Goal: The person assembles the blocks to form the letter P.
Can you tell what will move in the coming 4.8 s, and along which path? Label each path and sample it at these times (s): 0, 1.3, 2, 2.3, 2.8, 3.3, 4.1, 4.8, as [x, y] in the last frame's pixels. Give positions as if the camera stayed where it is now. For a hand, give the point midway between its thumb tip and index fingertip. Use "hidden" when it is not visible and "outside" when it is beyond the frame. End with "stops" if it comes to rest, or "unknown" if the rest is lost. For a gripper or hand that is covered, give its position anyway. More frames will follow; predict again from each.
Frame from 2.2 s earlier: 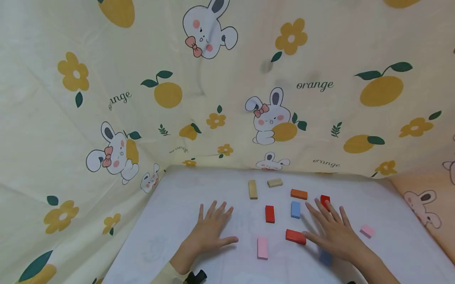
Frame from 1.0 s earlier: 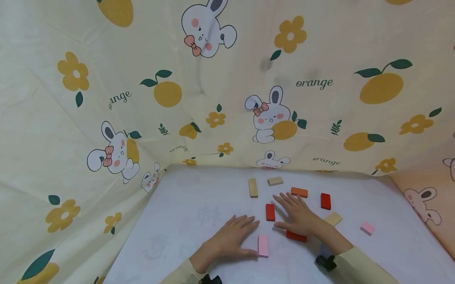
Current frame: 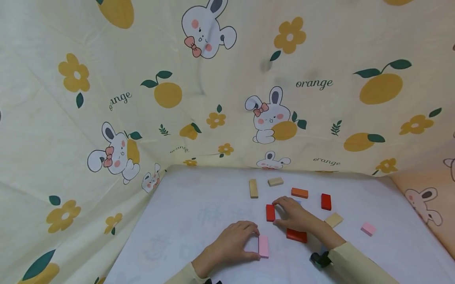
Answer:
pink block: [264, 246] [264, 256] [264, 256] stops
red block: [270, 213] [266, 232] [265, 236] stops
left hand: [264, 246] [263, 257] [265, 258] [265, 258] [265, 259] [264, 256] [268, 248] [268, 249]
right hand: [277, 215] [273, 233] [273, 237] [272, 238] [272, 239] [274, 236] [301, 232] [300, 234]

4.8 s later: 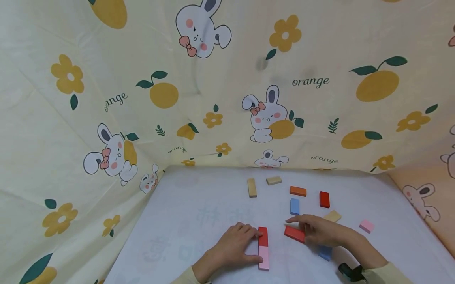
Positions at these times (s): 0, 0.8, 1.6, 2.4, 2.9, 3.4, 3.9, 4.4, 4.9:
red block: [295, 234] [293, 234] [284, 223] [268, 217] [264, 218] stops
left hand: [267, 248] [266, 247] [267, 248] [266, 248] [266, 248] [266, 247] [266, 248] [266, 246] [267, 239]
right hand: [299, 232] [297, 234] [288, 224] [274, 218] [270, 220] [269, 220] [269, 219] [269, 218] [276, 214]

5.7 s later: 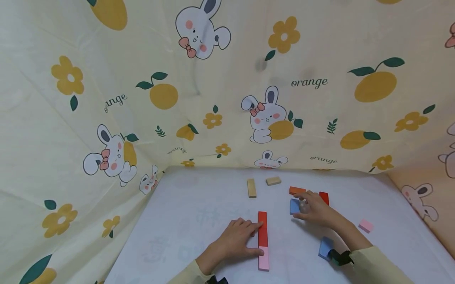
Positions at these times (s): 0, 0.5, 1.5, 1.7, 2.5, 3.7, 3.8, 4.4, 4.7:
blue block: [294, 207] [295, 206] [273, 203] [269, 204] [263, 205] stops
right hand: [297, 207] [299, 208] [277, 204] [274, 205] [268, 206] [265, 198] [264, 194] [259, 188] [256, 187]

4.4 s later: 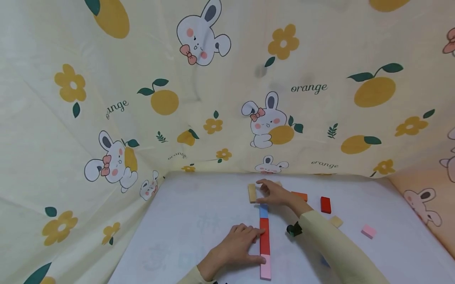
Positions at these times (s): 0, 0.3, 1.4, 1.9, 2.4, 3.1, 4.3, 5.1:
tan wooden block: [252, 193] [252, 193] [255, 191] [263, 192] stops
left hand: [270, 246] [270, 246] [269, 246] [270, 246] [270, 246] [270, 246] [270, 234] [270, 235]
right hand: [260, 193] [257, 191] [259, 191] [267, 192] [269, 195] [269, 195] [279, 184] [285, 183]

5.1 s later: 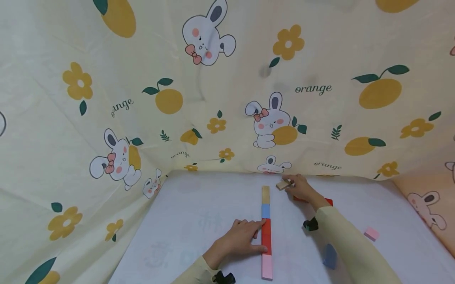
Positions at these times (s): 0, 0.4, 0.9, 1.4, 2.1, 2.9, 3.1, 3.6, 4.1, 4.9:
right hand: [287, 184] [288, 186] [283, 188] [283, 189] [282, 189] [292, 187] [298, 189] [306, 198] [304, 196] [300, 192]

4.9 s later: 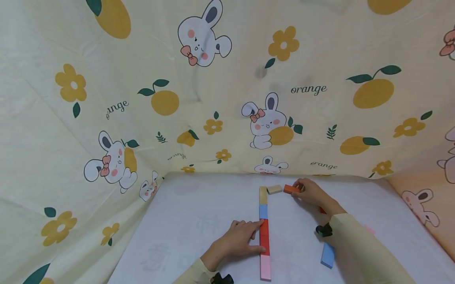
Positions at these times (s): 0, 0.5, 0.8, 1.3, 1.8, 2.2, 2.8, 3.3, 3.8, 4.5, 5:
red block: [323, 211] [323, 211] [323, 211] [323, 211] [323, 211] [323, 211] [323, 211] [325, 205] [326, 205] [316, 202] [309, 202]
right hand: [297, 192] [295, 192] [295, 192] [295, 192] [295, 192] [303, 188] [322, 197] [328, 205] [328, 206] [318, 203] [310, 203]

